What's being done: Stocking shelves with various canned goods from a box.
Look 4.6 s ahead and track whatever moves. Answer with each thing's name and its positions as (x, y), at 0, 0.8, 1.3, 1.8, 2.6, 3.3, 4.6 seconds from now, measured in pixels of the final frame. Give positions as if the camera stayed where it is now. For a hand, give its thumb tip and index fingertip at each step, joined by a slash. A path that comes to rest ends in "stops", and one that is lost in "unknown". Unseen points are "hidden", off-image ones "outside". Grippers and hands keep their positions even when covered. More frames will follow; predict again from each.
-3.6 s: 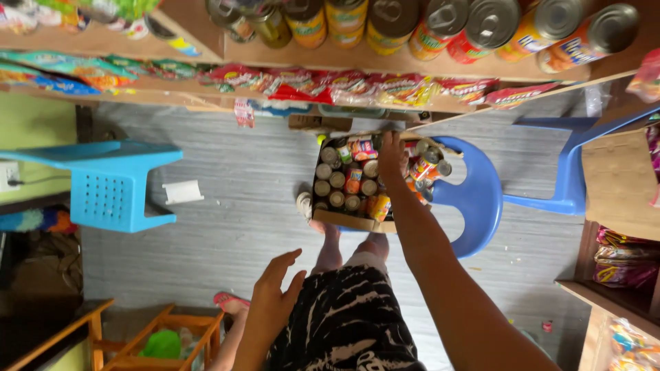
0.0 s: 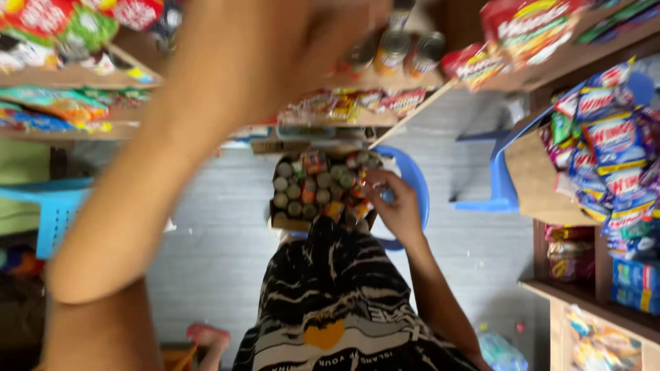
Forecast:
yellow-labeled food can: hidden hidden hidden (364, 195) (320, 185) (314, 183) (333, 178)
left hand: (360, 73)/(351, 22) (304, 229)/(298, 209) (296, 235)/(291, 214) (294, 231)/(289, 211) (300, 184)/(299, 157) (288, 188)/(288, 157) (329, 190)/(311, 146)
right hand: (369, 188)/(370, 176) (373, 210)/(380, 205) (353, 212)/(368, 202) (358, 202)/(364, 193) (320, 215)/(327, 169) (322, 212)/(335, 176) (335, 208)/(357, 175)

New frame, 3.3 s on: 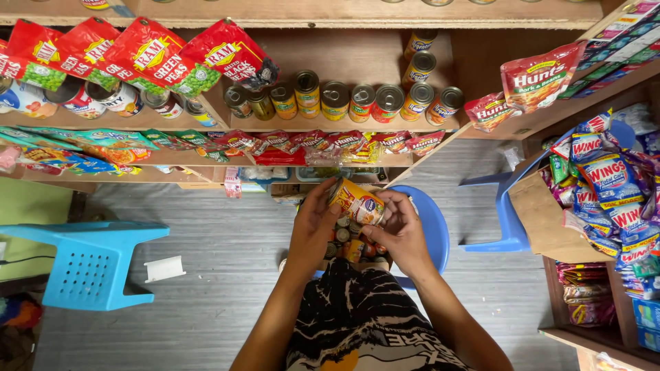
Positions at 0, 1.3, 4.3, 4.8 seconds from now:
yellow-labeled food can: (358, 202) (378, 196) hidden hidden
left hand: (337, 206)/(335, 179) (379, 205)/(359, 168) unknown
right hand: (364, 230)/(375, 196) (377, 225)/(398, 194) (407, 215)/(416, 194) (378, 213)/(382, 187)

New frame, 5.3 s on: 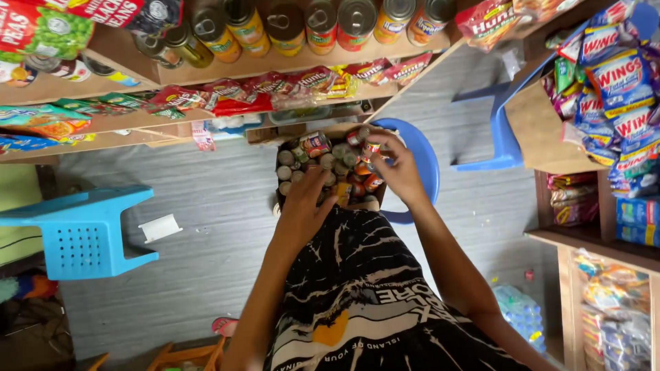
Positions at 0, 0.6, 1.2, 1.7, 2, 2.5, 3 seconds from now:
red and yellow can with gold pull-tab lid: (369, 153) (369, 149) (353, 141) (346, 152) (297, 177) (188, 203) outside
left hand: (337, 200)/(328, 170) (307, 212)/(299, 188) (306, 215)/(298, 195) (305, 208)/(292, 185) (295, 213)/(267, 177) (194, 228)/(144, 188) outside
right hand: (368, 156)/(368, 140) (359, 158)/(374, 140) (351, 150)/(357, 136) (342, 156)/(342, 139) (303, 188)/(297, 152) (198, 223)/(181, 166) (150, 225)/(132, 177)

